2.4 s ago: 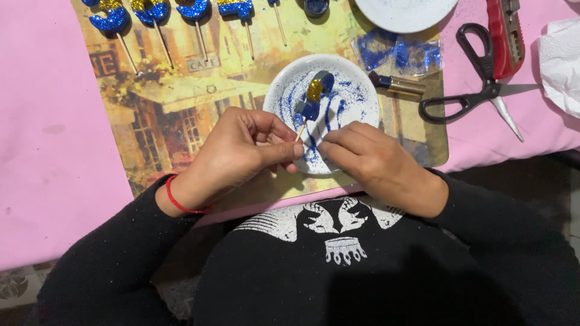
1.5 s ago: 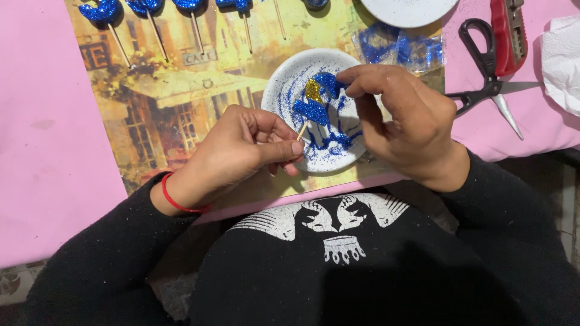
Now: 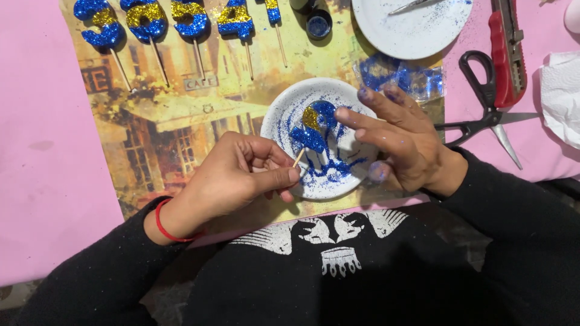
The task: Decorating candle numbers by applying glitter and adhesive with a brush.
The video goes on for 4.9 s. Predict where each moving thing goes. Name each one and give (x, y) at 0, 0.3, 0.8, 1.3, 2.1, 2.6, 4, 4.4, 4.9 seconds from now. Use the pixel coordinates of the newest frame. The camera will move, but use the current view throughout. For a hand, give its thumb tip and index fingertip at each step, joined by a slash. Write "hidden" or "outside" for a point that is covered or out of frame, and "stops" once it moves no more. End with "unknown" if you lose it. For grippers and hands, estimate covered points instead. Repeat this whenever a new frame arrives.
blue and gold glitter number 2 candle: (312, 123) (315, 127) (316, 133) (308, 123) (309, 117) (309, 117) (319, 137) stops
left hand: (301, 175)/(296, 181) (303, 180)/(298, 183) (305, 183)/(300, 188) (299, 177)/(295, 178) (302, 170)/(298, 172) (302, 169)/(298, 173) (306, 184)/(299, 188) stops
right hand: (373, 182)/(353, 129) (366, 176)/(345, 123) (355, 197)/(340, 128) (330, 171)/(325, 131) (346, 176)/(335, 154) (320, 169)/(330, 141) (351, 120)/(344, 126) (336, 115)/(338, 119) (352, 129)/(357, 122)

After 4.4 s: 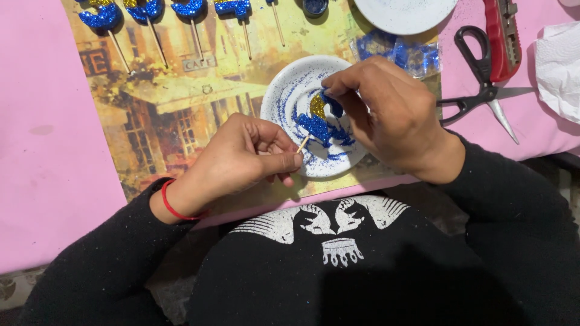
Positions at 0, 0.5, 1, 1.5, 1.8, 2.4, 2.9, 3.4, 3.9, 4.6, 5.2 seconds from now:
blue and gold glitter number 2 candle: (318, 113) (318, 113) (319, 115) (319, 115) (317, 115) (318, 116) (319, 115) (318, 116) (317, 115) (322, 120) (313, 102)
left hand: (306, 161)/(299, 165) (305, 160)/(299, 165) (306, 163)/(300, 168) (305, 163)/(300, 168) (305, 163)/(301, 169) (305, 162)/(300, 167) (306, 164)/(300, 167) (306, 165)/(301, 166) (305, 163)/(300, 165) (287, 151)/(282, 162) (293, 147)/(295, 144)
right hand: (334, 84)/(336, 86) (351, 100)/(356, 91) (354, 157)/(341, 114) (352, 162)/(344, 109) (373, 125)/(363, 120) (361, 151)/(350, 111) (358, 159)/(351, 111) (349, 167)/(346, 106) (346, 165)/(349, 100) (354, 140)/(350, 130) (351, 114)/(340, 115)

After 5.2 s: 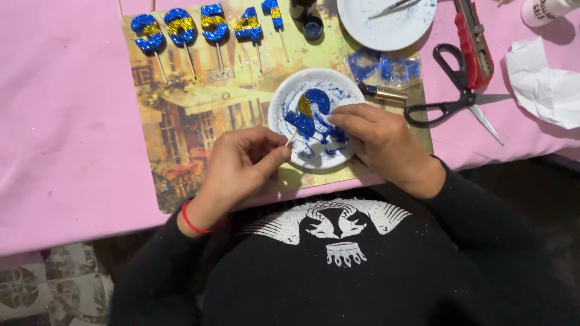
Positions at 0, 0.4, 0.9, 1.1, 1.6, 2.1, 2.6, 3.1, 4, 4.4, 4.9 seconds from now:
blue and gold glitter number 2 candle: (305, 111) (287, 101) (291, 110) (284, 101) (272, 86) (303, 106) (298, 108) (298, 112) (301, 91) (308, 100) (323, 90)
short gold-handled makeup brush: (383, 93) (383, 93) (383, 93) (383, 93) (376, 94) (306, 148) (306, 150) (309, 149) (370, 118) (378, 116) (386, 112)
long thin brown paintbrush: (399, 7) (399, 7) (399, 7) (399, 7) (399, 7) (399, 7) (399, 7) (399, 7) (399, 7) (399, 7) outside
left hand: (288, 151)/(291, 148) (279, 152)/(282, 141) (281, 156)/(281, 152) (282, 153)/(279, 151) (277, 144)/(277, 140) (297, 158)/(291, 162) (296, 161)/(291, 165) (295, 160)/(292, 164) (284, 140)/(286, 141) (284, 142)/(287, 146) (296, 132)/(299, 134)
right hand: (341, 122)/(332, 123) (322, 125)/(314, 128) (320, 144)/(314, 135) (356, 122)/(355, 104) (382, 110)/(385, 101) (312, 155)/(310, 148) (313, 154)/(309, 147) (315, 155)/(310, 147) (371, 126)/(370, 109) (366, 126)/(364, 107) outside/(462, 14)

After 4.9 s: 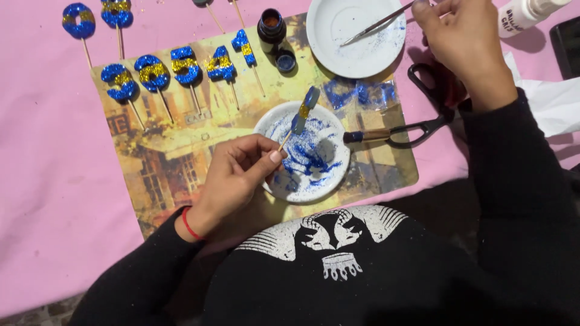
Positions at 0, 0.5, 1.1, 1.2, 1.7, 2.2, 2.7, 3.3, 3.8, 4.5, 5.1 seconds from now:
blue and gold glitter number 2 candle: (304, 112) (304, 111) (302, 106) (302, 106) (301, 111) (303, 115) (305, 116) (307, 116) (305, 122) (304, 127) (305, 127)
long thin brown paintbrush: (397, 14) (395, 2) (384, 8) (376, 13) outside (411, 65) (407, 47) (412, 52) (437, 30) (433, 43) (437, 58)
right hand: (418, 4)/(433, 26) outside outside outside/(419, 2) outside (449, 90)/(454, 72) (413, 60)/(420, 61) (415, 67)/(422, 65) (420, 50)/(419, 51) (414, 67)/(408, 63) (418, 81)/(420, 73)

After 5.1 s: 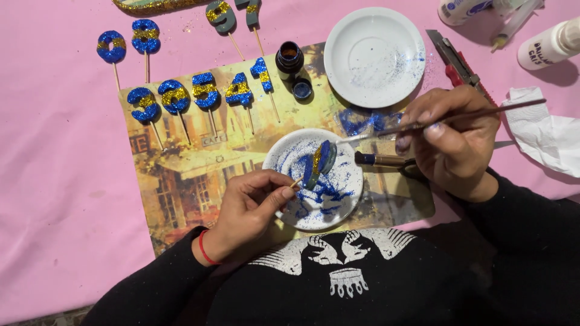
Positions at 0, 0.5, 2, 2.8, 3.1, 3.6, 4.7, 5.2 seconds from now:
blue and gold glitter number 2 candle: (317, 163) (317, 162) (301, 165) (308, 176) (309, 175) (308, 175) (306, 183) (307, 194)
long thin brown paintbrush: (440, 121) (439, 125) (450, 40) (431, 152) (425, 149) (424, 182) (438, 170) (435, 155)
left hand: (293, 190)/(295, 188) (293, 189)/(295, 187) (286, 179)/(289, 176) (282, 175)/(292, 174) (282, 176)/(291, 174) (282, 175)/(291, 174) (278, 179)/(292, 177) (276, 177)/(290, 181)
right hand: (425, 128)/(427, 121) (424, 131)/(423, 122) (439, 30)/(441, 42) (430, 146)/(414, 147) (410, 146)/(399, 147) (413, 177)/(400, 176) (416, 173)/(407, 167) (418, 157)/(411, 154)

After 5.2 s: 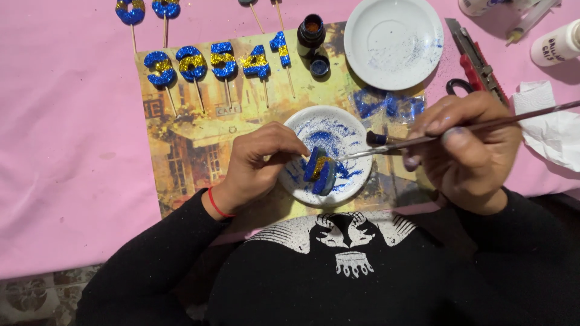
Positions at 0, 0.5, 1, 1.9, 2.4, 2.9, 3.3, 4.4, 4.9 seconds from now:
long thin brown paintbrush: (462, 132) (457, 213) (452, 232) (464, 50) (458, 57) (504, 102) (465, 229) stops
left hand: (289, 151)/(305, 154) (280, 145)/(293, 142) (276, 147)/(292, 142) (280, 145)/(294, 147) (284, 145)/(295, 145) (282, 144)/(294, 143) stops
right hand: (444, 133)/(437, 131) (449, 216)/(445, 203) (426, 229)/(427, 216) (440, 46)/(441, 45) (437, 52)/(433, 54) (513, 97)/(504, 96) (439, 228)/(445, 214) (438, 218)/(434, 207) (436, 218)/(430, 206)

